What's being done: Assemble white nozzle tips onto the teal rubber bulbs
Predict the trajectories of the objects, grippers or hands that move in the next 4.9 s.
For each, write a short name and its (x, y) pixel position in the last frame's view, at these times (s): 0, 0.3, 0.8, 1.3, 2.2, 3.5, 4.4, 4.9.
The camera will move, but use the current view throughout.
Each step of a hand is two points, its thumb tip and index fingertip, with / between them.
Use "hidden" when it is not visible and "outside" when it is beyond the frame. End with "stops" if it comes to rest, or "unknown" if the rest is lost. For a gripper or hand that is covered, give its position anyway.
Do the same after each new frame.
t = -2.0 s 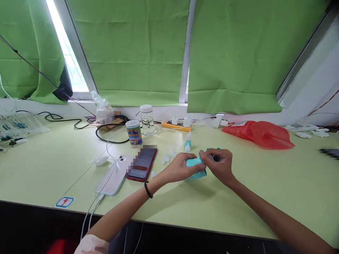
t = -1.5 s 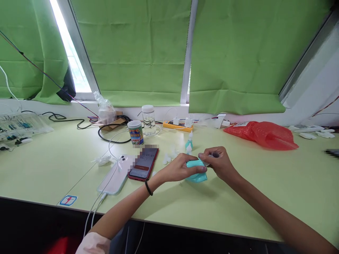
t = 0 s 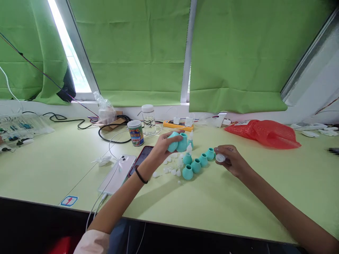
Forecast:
teal rubber bulb: (173, 143) (171, 129) (168, 139) hidden hidden (165, 143) stops
clear plastic nozzle: (220, 158) (217, 161) (214, 164) (213, 162) (212, 163) (212, 183) (209, 182) (208, 179)
left hand: (183, 137)/(185, 131) (175, 129)/(173, 128) (172, 135)/(170, 133) unknown
right hand: (214, 149)/(224, 156) (212, 153)/(223, 162) (208, 156)/(219, 166) (208, 156)/(218, 165) (208, 156)/(217, 166) (206, 193)/(214, 185) (203, 186)/(216, 184) (203, 183)/(216, 181)

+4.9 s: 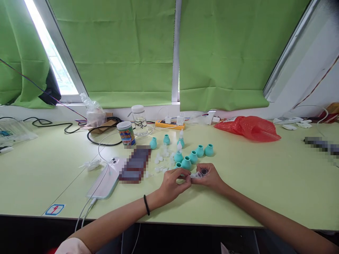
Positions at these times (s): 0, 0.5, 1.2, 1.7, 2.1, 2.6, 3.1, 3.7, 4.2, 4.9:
clear plastic nozzle: (203, 172) (203, 173) (202, 172) (198, 175) (199, 176) (201, 171) (200, 179) (198, 180) (200, 181) (193, 172)
left hand: (189, 179)/(191, 179) (190, 179)/(190, 179) (174, 158)/(170, 160) (167, 154)/(170, 153) (196, 185)/(195, 177) (190, 182)/(193, 175) (198, 185)/(197, 182) (194, 181)/(196, 180) (198, 187)/(198, 184) (191, 177)/(191, 177)
right hand: (191, 180)/(203, 177) (190, 183)/(203, 180) (189, 182)/(202, 176) (188, 190)/(193, 181) (190, 192)/(192, 180) (200, 182)/(198, 170) (203, 189)/(196, 175) (203, 189)/(194, 174) (201, 182)/(193, 175) (194, 173)/(194, 174)

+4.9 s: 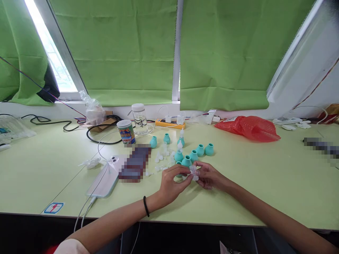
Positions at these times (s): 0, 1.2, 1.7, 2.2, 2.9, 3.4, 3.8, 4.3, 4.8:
teal rubber bulb: (179, 157) (179, 157) (179, 157) (179, 157) (179, 157) (179, 157) (179, 156) (190, 140) (209, 173)
clear plastic nozzle: (195, 178) hidden hidden hidden hidden (186, 177) stops
clear plastic nozzle: (193, 171) (201, 177) (200, 177) (199, 174) (202, 176) (195, 171) stops
clear plastic nozzle: (180, 147) (180, 147) (180, 147) (180, 147) (180, 147) (180, 147) (180, 147) (182, 138) (198, 165)
left hand: (192, 176)/(192, 176) (196, 182)/(197, 177) (192, 178)/(196, 176) (190, 178)/(195, 177) (192, 170)/(194, 173) (167, 153)/(168, 156) (182, 147)/(180, 142) (187, 141)/(185, 139) (200, 159)/(192, 170)
right hand: (195, 172)/(194, 173) (195, 171)/(199, 184) (195, 171)/(198, 181) (195, 168)/(198, 178) (200, 171)/(199, 178) (195, 174)/(200, 176) (196, 174)/(193, 172) (201, 167)/(208, 151) (200, 172)/(199, 165)

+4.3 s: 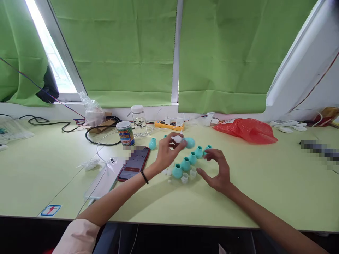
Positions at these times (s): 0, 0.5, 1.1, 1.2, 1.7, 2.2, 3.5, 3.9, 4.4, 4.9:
teal rubber bulb: (189, 143) (208, 175) (207, 173) (206, 172) (204, 174) (202, 174) (202, 175) (201, 176) (202, 175) (201, 182)
clear plastic nozzle: (181, 140) (197, 167) (195, 166) (194, 164) (193, 163) (192, 164) (192, 164) (191, 164) (191, 164) (189, 179)
left hand: (186, 144)/(184, 141) (199, 161)/(190, 172) (172, 155)/(169, 151) (172, 155)/(171, 149) (194, 171)/(192, 168) (190, 168)/(191, 168) (189, 172)/(190, 167) (188, 171)/(190, 171) (188, 172)/(190, 167) (191, 170)/(180, 182)
right hand: (199, 169)/(206, 153) (199, 174)/(197, 167) (202, 175)/(197, 166) (202, 174)/(197, 166) (197, 174)/(199, 169) (196, 173)/(199, 169) (195, 174)/(199, 170) (193, 174)/(198, 173) (194, 175)/(200, 173) (193, 186)/(193, 174)

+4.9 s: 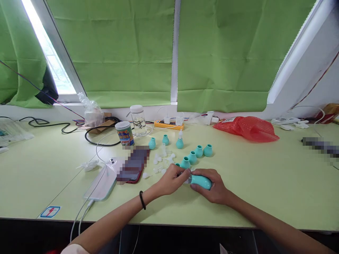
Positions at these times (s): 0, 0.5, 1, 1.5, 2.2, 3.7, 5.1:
teal rubber bulb: (201, 182) (206, 177) (203, 161) (201, 165) (198, 165) stops
clear plastic nozzle: (189, 179) (185, 171) (188, 162) (189, 165) (190, 170) (188, 177) (187, 174)
left hand: (191, 170)/(179, 182) (186, 162)/(176, 176) (186, 161)/(188, 168) (187, 161)/(189, 174) (190, 165)/(190, 180) (194, 172)/(185, 183) (190, 167)/(184, 179)
right hand: (193, 186)/(192, 174) (202, 177)/(197, 177) (201, 159)/(203, 156) (201, 166)/(201, 159) (197, 177)/(193, 175) (193, 182)/(192, 181) (195, 179)/(191, 178)

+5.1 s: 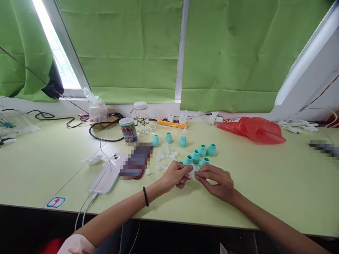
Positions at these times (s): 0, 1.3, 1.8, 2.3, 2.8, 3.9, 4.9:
teal rubber bulb with clear nozzle: (183, 142) (183, 142) (181, 142) (195, 182) (198, 183) (203, 182) (199, 184)
white nozzle tip: (184, 131) (184, 131) (182, 131) (184, 166) (170, 146) hidden hidden
left hand: (195, 165)/(188, 178) (164, 159)/(167, 153) (169, 159)/(168, 154) (173, 150)/(170, 159) (176, 140)/(172, 154) (189, 172)/(194, 167) (191, 172)/(194, 172)
right hand: (200, 178)/(195, 176) (179, 155)/(179, 156) (179, 137)/(183, 136) (185, 173)/(190, 169) (190, 175)/(192, 173) (198, 180)/(191, 172) (194, 182)/(193, 172)

